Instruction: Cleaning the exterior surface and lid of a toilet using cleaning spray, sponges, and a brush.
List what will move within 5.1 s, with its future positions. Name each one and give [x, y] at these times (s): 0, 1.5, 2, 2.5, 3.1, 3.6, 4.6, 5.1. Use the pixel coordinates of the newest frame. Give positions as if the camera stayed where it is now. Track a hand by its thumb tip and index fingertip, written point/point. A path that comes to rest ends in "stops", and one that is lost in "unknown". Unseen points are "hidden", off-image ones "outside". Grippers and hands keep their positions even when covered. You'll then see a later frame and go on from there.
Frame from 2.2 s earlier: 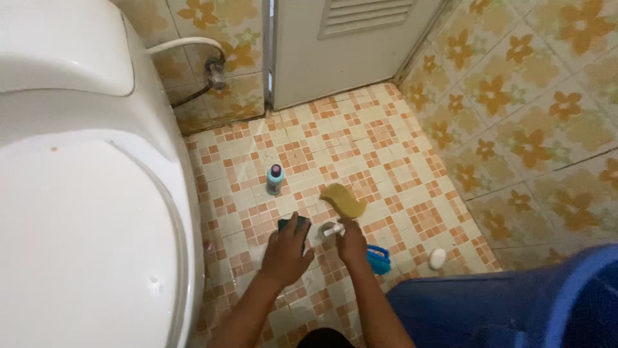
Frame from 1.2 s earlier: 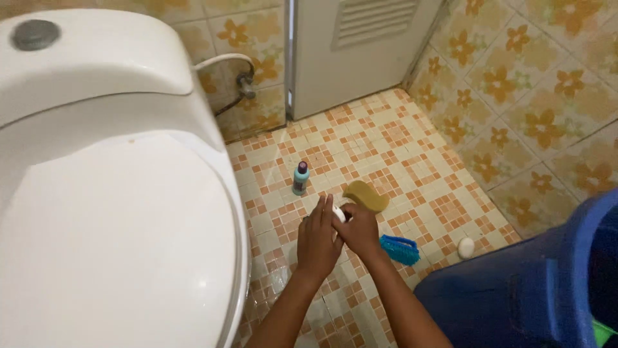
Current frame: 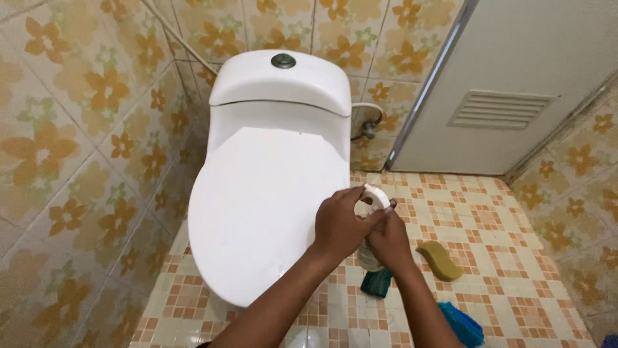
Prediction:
clear spray bottle with white trigger: [372, 227] [370, 208] [374, 217] [369, 215] [375, 230] [363, 225] [348, 233] [368, 242]
left hand: [387, 213]/[366, 192] [286, 208]/[283, 190] [282, 208]/[276, 188] [282, 206]/[277, 185] [299, 206]/[294, 185] [293, 206]/[287, 183] [267, 197]/[261, 177] [293, 200]/[288, 181]
right hand: [361, 220]/[365, 200] [337, 193]/[346, 183] [337, 201]/[349, 196] [337, 196]/[344, 185] [337, 207]/[351, 199] [325, 211]/[336, 195] [306, 225]/[326, 218] [333, 232]/[344, 221]

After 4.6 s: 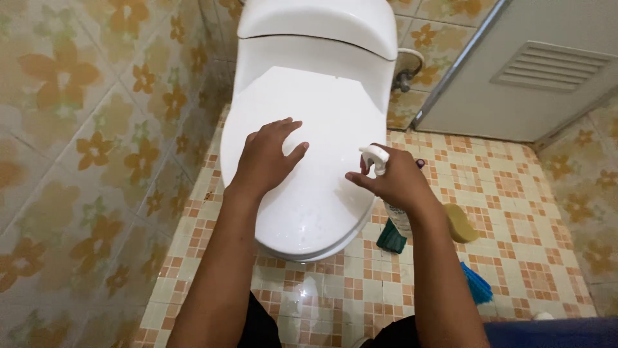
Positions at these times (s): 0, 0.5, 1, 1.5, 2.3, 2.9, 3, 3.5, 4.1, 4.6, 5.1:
clear spray bottle with white trigger: [391, 193] [409, 205] [430, 212] [436, 210] [435, 212] [430, 222] [429, 221] [401, 204] [376, 208] [354, 209] [341, 207]
left hand: [305, 147]/[299, 125] [333, 154]/[327, 132] [353, 161]/[349, 139] [358, 166]/[355, 144] [357, 166]/[354, 146] [354, 167]/[351, 146] [351, 167]/[347, 147] [312, 158]/[308, 137] [283, 151]/[275, 130] [267, 155]/[260, 137] [252, 153]/[244, 134]
right hand: [346, 181]/[367, 175] [372, 191]/[385, 181] [393, 195]/[408, 188] [399, 188]/[414, 181] [398, 193]/[413, 187] [388, 215]/[399, 200] [387, 213]/[400, 202] [361, 183]/[364, 175] [329, 207]/[346, 197] [314, 225]/[325, 192] [304, 225]/[315, 185]

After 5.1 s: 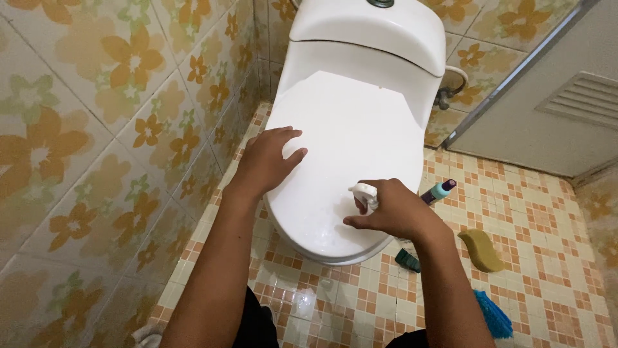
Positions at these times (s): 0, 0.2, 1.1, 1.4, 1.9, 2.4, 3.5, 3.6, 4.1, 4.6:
clear spray bottle with white trigger: [384, 215] [377, 205] [367, 177] [371, 169] [406, 181] [427, 189] [447, 200] [445, 199] [404, 212] [378, 224]
left hand: [303, 152]/[297, 133] [301, 151]/[295, 134] [293, 147]/[286, 130] [300, 145]/[292, 129] [330, 158]/[327, 140] [352, 162]/[349, 144] [357, 167]/[354, 147] [354, 166]/[350, 145] [312, 159]/[307, 140] [295, 155]/[289, 136]
right hand: [348, 227]/[359, 191] [340, 212]/[348, 180] [339, 185]/[339, 155] [340, 177]/[346, 146] [369, 175]/[382, 152] [392, 179]/[406, 159] [413, 192]/[424, 168] [410, 194]/[422, 165] [367, 213]/[371, 189] [337, 230]/[337, 202]

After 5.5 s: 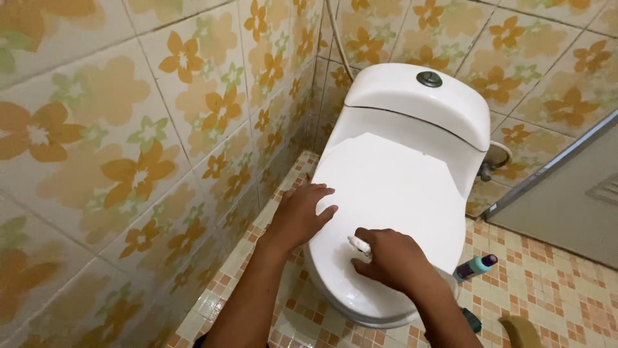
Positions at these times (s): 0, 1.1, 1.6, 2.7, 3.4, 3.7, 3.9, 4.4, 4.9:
clear spray bottle with white trigger: [396, 264] [395, 254] [397, 259] [401, 271] [500, 329] [504, 340] [518, 342] [495, 314] [471, 294]
left hand: [334, 209]/[330, 192] [337, 212]/[336, 198] [341, 208]/[339, 195] [344, 218]/[338, 216] [480, 290]/[489, 267] [513, 329]/[526, 287] [488, 308]/[498, 277] [444, 273]/[446, 243] [418, 251]/[418, 224]
right hand: [358, 267]/[361, 248] [362, 261]/[356, 234] [364, 271]/[359, 236] [369, 281]/[365, 250] [473, 278]/[466, 279] [487, 289]/[478, 277] [494, 292]/[487, 279] [464, 269]/[480, 275] [439, 252]/[457, 255]

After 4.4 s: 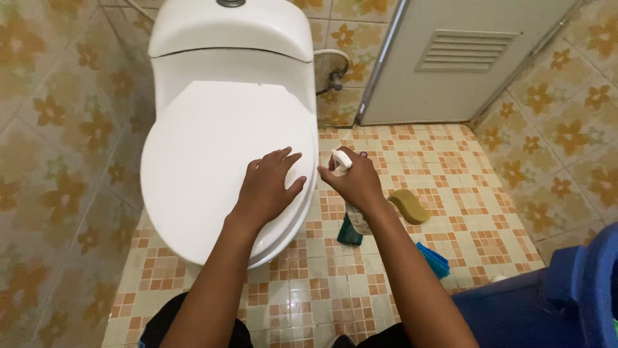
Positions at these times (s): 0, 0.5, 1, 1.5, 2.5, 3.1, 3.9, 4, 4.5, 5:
clear spray bottle with white trigger: [352, 196] [328, 189] [320, 186] [325, 153] [314, 148] [302, 158] [280, 164] [279, 165] [271, 172] [260, 183]
left hand: [303, 182]/[298, 155] [270, 173]/[264, 148] [268, 169]/[263, 143] [286, 120]/[282, 95] [266, 147]/[257, 112] [241, 149]/[228, 120] [209, 148]/[195, 125] [208, 150]/[193, 127] [197, 158]/[184, 136] [182, 157]/[168, 139]
right hand: [319, 171]/[334, 170] [293, 166]/[309, 161] [285, 161]/[302, 157] [291, 123]/[305, 121] [278, 130]/[294, 131] [261, 141]/[277, 140] [233, 155]/[254, 151] [230, 157]/[253, 153] [223, 171]/[246, 165] [212, 188]/[236, 181]

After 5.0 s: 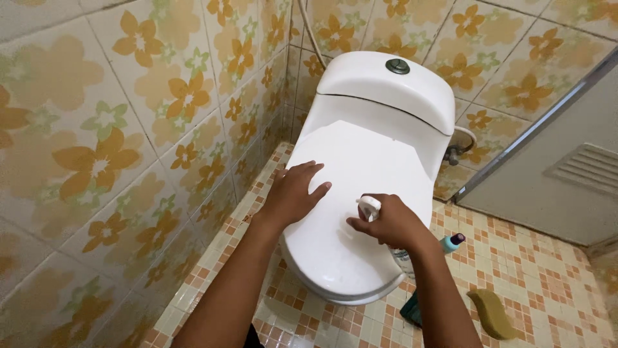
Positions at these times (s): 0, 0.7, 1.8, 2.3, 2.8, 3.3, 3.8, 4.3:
clear spray bottle with white trigger: [391, 237] [380, 246] [456, 257] [464, 258] [459, 258] [463, 263] [464, 265] [459, 260]
left hand: [327, 186]/[319, 165] [325, 188]/[316, 166] [385, 211]/[381, 185] [388, 214]/[386, 188] [390, 214]/[388, 190] [391, 215]/[391, 191] stops
right hand: [347, 223]/[366, 225] [339, 239]/[349, 224] [414, 227]/[434, 233] [426, 223]/[442, 226] [422, 231]/[440, 234] [425, 236]/[442, 237] [423, 244]/[437, 240] [421, 238]/[432, 223]

